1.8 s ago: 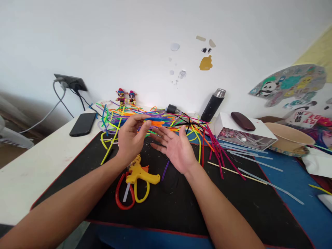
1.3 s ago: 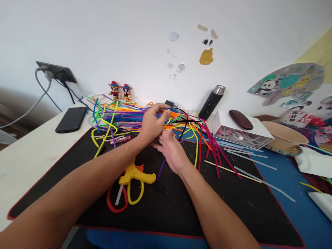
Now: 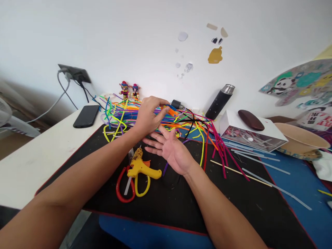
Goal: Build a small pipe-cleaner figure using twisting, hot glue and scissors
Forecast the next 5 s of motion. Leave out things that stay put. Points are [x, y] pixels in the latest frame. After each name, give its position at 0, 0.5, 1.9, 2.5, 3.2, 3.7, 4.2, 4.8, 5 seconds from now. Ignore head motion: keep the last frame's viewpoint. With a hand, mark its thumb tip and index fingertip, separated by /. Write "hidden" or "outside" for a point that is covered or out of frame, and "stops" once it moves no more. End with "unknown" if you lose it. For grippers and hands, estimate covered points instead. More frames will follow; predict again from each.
blue and orange pipe-cleaner piece: [172, 111] [161, 103] [161, 136] [162, 136] [161, 132] [160, 135] [162, 135] stops
left hand: [168, 108]/[170, 107] [159, 98]/[156, 99] [161, 132]/[159, 132] [160, 133]/[159, 133] [163, 134]/[159, 133] [163, 134]/[157, 134] [165, 133]/[158, 135] [165, 133]/[160, 134] [163, 131]/[159, 132]
right hand: [174, 126]/[151, 122] [179, 122]/[163, 126] [161, 133]/[164, 133] [165, 129]/[159, 132] [161, 133]/[160, 130] [162, 132]/[160, 133] [164, 131]/[162, 133] [165, 130]/[163, 133] [166, 128]/[162, 135]

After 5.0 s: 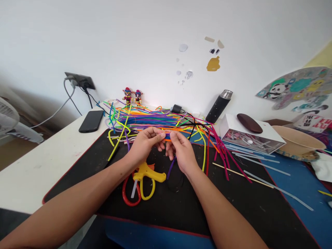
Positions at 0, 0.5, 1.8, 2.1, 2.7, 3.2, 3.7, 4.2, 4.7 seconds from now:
right hand: [171, 132]/[166, 138] [170, 133]/[168, 135] [171, 132]/[172, 141] [175, 130]/[173, 142] [173, 131]/[173, 145] [171, 132]/[173, 145] [170, 133]/[172, 145] [171, 133]/[171, 146] [169, 133]/[169, 143]

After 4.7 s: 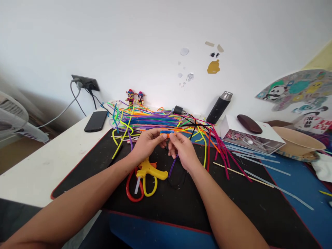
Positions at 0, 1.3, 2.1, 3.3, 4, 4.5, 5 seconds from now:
blue and orange pipe-cleaner piece: [168, 134] [154, 125] [150, 121] stops
yellow hot glue gun: [148, 169] [148, 169] [147, 167] [162, 150] [157, 150] stops
red and yellow scissors: [142, 179] [142, 179] [142, 179] [142, 179] [142, 179] [120, 174] [118, 178]
left hand: [170, 135]/[170, 135] [155, 121]/[155, 122] [151, 117]/[149, 120] [147, 115]/[146, 120] [149, 117]/[150, 120] [149, 117]/[150, 119] [147, 117]/[148, 118]
right hand: [171, 132]/[170, 141] [161, 141]/[159, 144] [150, 175]/[152, 168] [165, 156]/[165, 150] [134, 182]/[143, 166] [127, 191]/[136, 173] [135, 185]/[137, 176]

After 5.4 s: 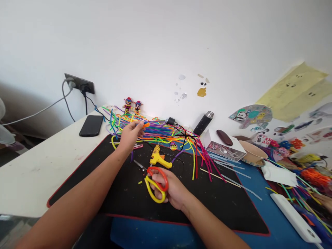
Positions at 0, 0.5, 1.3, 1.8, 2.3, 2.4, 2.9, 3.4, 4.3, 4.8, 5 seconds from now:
blue and orange pipe-cleaner piece: [145, 125] [148, 129] [158, 138] [157, 133] [156, 131] [155, 130] [148, 128] [151, 131] [153, 133] stops
red and yellow scissors: [151, 178] [170, 161] [169, 155] [172, 149] [176, 151] [175, 152] [170, 141] [172, 148] stops
left hand: [145, 121]/[144, 126] [149, 124]/[148, 129] [160, 133]/[160, 138] [159, 132]/[156, 132] [160, 133]/[153, 130] [159, 133]/[153, 129] [154, 132]/[149, 128] [155, 134]/[152, 129] [156, 136]/[154, 131] stops
right hand: [151, 175]/[150, 176] [172, 159]/[167, 157] [168, 153]/[161, 154] [171, 145]/[162, 145] [179, 146]/[164, 144] [180, 146]/[163, 144] [170, 132]/[160, 138] [164, 142]/[160, 150] [161, 146]/[160, 154] stops

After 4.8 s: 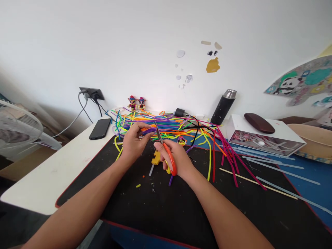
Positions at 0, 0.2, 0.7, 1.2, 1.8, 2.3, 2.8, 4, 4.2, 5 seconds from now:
left hand: [152, 132]/[149, 127] [153, 133]/[149, 128] [152, 132]/[150, 129] [150, 127]/[146, 125] [148, 126]/[146, 126] [152, 131]/[148, 127] [154, 131]/[149, 129] [153, 130]/[148, 125] stops
right hand: [154, 143]/[158, 153] [154, 144]/[158, 153] [153, 145]/[162, 154] [160, 136]/[158, 145] [158, 138]/[155, 146] [155, 141]/[156, 152] [152, 146]/[160, 156] [157, 139]/[156, 148] stops

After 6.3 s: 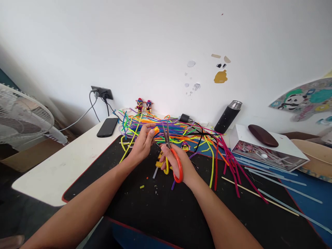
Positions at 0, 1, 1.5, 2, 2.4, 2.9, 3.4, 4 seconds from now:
red and yellow scissors: [171, 152] [168, 155] [167, 156] [167, 156] [169, 152] [167, 154] stops
left hand: [155, 129]/[156, 128] [152, 128]/[153, 133] [153, 129]/[154, 134] [155, 130]/[154, 134] [152, 125]/[152, 131] [151, 125]/[151, 131] [151, 129]/[153, 134] [153, 131]/[154, 135]
right hand: [162, 146]/[159, 149] [158, 151]/[160, 159] [157, 152]/[158, 158] [157, 152]/[164, 161] [159, 147]/[163, 157] [166, 145]/[156, 150] [157, 151]/[160, 163] [156, 152]/[163, 162]

